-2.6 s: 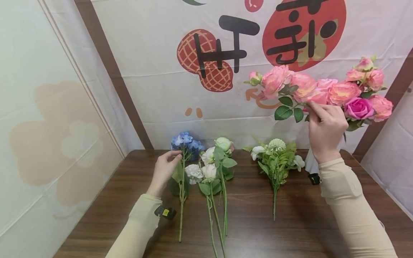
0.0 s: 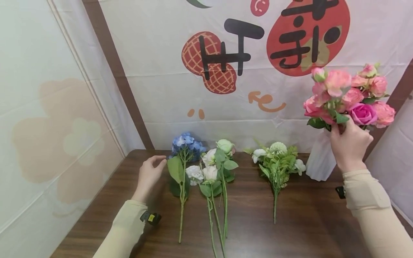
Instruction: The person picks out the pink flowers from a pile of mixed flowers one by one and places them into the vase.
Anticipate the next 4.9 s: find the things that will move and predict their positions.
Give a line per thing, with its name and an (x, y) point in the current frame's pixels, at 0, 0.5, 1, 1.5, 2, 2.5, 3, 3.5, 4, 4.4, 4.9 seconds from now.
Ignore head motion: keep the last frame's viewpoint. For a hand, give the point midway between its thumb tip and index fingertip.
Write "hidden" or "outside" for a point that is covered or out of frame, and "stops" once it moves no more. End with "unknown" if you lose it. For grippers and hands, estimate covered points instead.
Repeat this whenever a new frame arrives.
pink peony sprig with bud: (336, 92) (336, 94) (334, 94) (338, 95) (343, 96) (344, 98) stops
left hand: (157, 158) (154, 159) (148, 163) (143, 163) (143, 162) (142, 162) (142, 162) (140, 165) (140, 165) (159, 159) (186, 153)
right hand: (328, 119) (328, 121) (328, 121) (332, 125) (332, 123) (331, 125) (332, 127) (331, 127) (332, 128) (333, 130) (331, 134)

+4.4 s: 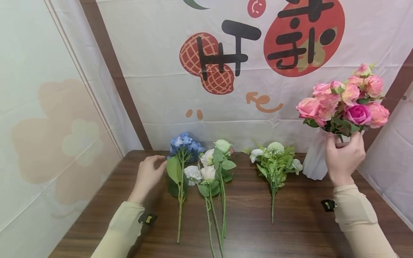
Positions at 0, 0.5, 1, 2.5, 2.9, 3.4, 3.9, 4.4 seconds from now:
light pink rose stem: (230, 154) (230, 154) (230, 154) (225, 161) (225, 162) (228, 166) (230, 164) (231, 160)
left hand: (157, 159) (184, 153) (206, 152) (212, 161) (216, 161) (217, 160) (221, 158) (224, 155)
right hand: (329, 129) (327, 133) (289, 136) (259, 142) stops

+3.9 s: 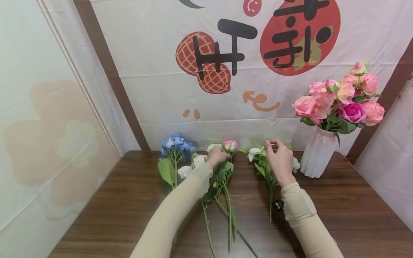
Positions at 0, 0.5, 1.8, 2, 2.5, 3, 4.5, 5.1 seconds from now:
light pink rose stem: (228, 163) (229, 159) (229, 140) (228, 140) (231, 137) (236, 140) (271, 124) (285, 113)
left hand: (219, 158) (222, 154) (219, 136) (217, 136) (221, 134) (227, 134) (200, 143) (192, 146)

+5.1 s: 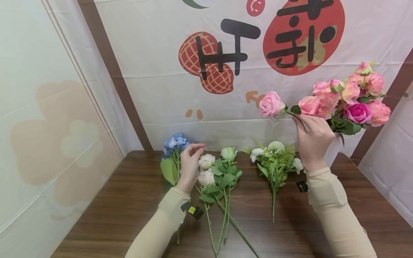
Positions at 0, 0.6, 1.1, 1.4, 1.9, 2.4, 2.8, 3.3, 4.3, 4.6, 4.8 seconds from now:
light pink rose stem: (289, 113) (300, 106) (313, 102) (328, 99) (347, 95) (360, 102) (367, 104) (372, 103) (374, 110) stops
left hand: (195, 147) (182, 152) (163, 154) (155, 156) (150, 156) (145, 157) (139, 159) (137, 160) (134, 159) (132, 161) (131, 162)
right hand: (286, 113) (295, 106) (308, 104) (320, 103) (331, 106) (339, 111) (345, 114) (348, 108) (349, 118) (347, 119) (347, 120)

